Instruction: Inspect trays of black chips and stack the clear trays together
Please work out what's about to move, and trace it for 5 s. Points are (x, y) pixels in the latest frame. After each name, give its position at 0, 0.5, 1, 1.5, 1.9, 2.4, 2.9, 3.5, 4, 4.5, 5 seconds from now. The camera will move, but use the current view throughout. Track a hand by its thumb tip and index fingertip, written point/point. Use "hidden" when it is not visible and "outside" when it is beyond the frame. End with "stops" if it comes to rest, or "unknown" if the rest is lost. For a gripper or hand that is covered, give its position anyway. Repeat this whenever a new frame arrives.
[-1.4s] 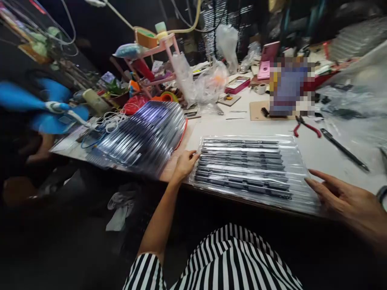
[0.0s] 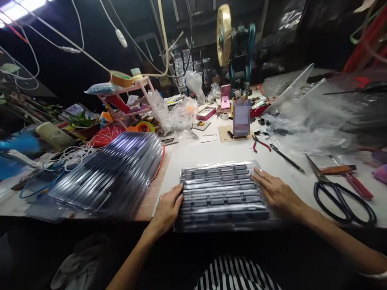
clear plastic chip tray: (223, 198) (235, 231) (221, 183) (220, 184) (219, 185) (220, 187) (218, 187) (215, 184) (215, 181) (218, 185) (220, 183)
clear ribbed plastic tray: (223, 195) (236, 229) (221, 187) (217, 186) stops
left hand: (180, 197)/(184, 185) (174, 218)/(180, 203) (178, 170)/(179, 182) (197, 174)/(196, 165) (195, 170)/(198, 171) (197, 168)/(199, 169) (198, 168)/(202, 168) (192, 182)/(191, 171) (177, 172)/(185, 169) (187, 169)/(189, 171) (178, 182)/(182, 173)
right hand: (265, 187)/(252, 175) (290, 213)/(273, 197) (256, 166)/(260, 173) (238, 171)/(235, 165) (225, 170)/(222, 163) (225, 168)/(222, 166) (221, 167)/(218, 167) (226, 184)/(221, 166) (243, 186)/(237, 172) (244, 187)/(238, 173) (259, 176)/(264, 168)

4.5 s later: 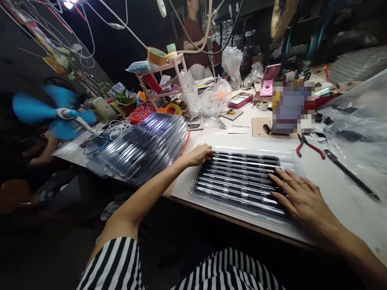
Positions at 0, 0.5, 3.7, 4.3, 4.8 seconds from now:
clear plastic chip tray: (243, 183) (246, 182) outside (358, 166) (293, 153)
left hand: (210, 158)/(211, 161) (199, 169)/(204, 161) (339, 224)/(320, 220) unknown
right hand: (274, 193)/(270, 175) (300, 186)/(307, 177) outside outside (378, 201)/(368, 201)

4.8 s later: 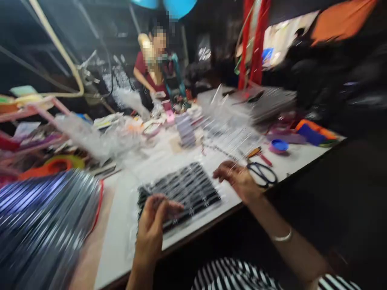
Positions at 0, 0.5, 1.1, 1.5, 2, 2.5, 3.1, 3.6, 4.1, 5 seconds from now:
clear plastic chip tray: (184, 165) (145, 162) (180, 202) (179, 201) (180, 200) (180, 199) (180, 201) stops
left hand: (168, 204)/(165, 203) (91, 227)/(93, 219) (122, 240)/(128, 232) (122, 233)/(126, 223) (165, 198)/(157, 186) (154, 201)/(154, 188) (154, 211)/(154, 192) (160, 212)/(157, 197) (160, 212)/(158, 195) (163, 200)/(148, 189)
right hand: (221, 172)/(222, 173) (212, 172)/(209, 162) (221, 194)/(218, 180) (220, 192)/(217, 180) (186, 200)/(179, 180) (182, 196)/(177, 178) (183, 197)/(174, 186) (183, 197)/(173, 186) (183, 200)/(172, 190) (170, 193)/(167, 181)

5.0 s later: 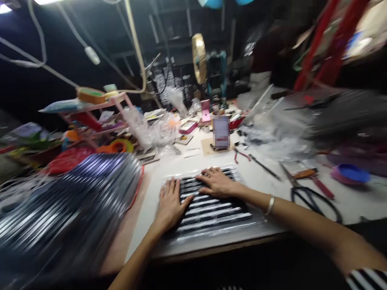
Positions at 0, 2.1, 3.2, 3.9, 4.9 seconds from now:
clear plastic chip tray: (207, 205) (209, 205) (208, 210) (208, 212) (207, 214)
left hand: (190, 197)/(177, 182) (161, 191)/(161, 199) (195, 197)/(190, 184) (175, 207)/(173, 193) (154, 210)/(159, 193)
right hand: (198, 192)/(195, 179) (234, 175)/(244, 183) (202, 196)/(201, 182) (212, 219)/(209, 195) (182, 237)/(185, 203)

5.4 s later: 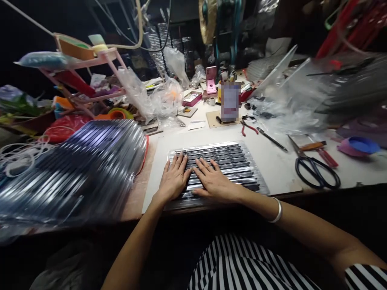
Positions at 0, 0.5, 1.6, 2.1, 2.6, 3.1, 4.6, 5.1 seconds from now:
clear plastic chip tray: (213, 174) (207, 178) (320, 238) (353, 241) (345, 238) (350, 241) hidden hidden
clear ribbed plastic tray: (213, 171) (208, 175) (322, 236) (355, 239) (348, 237) (352, 239) hidden hidden
left hand: (192, 169)/(187, 156) (180, 165)/(179, 156) (318, 235)/(293, 220) (323, 238)/(318, 239) (312, 216)/(300, 210) (304, 215)/(299, 212) unknown
right hand: (193, 191)/(193, 168) (228, 164)/(227, 151) (367, 233)/(369, 228) outside (381, 227)/(383, 225) (350, 217)/(360, 208) unknown

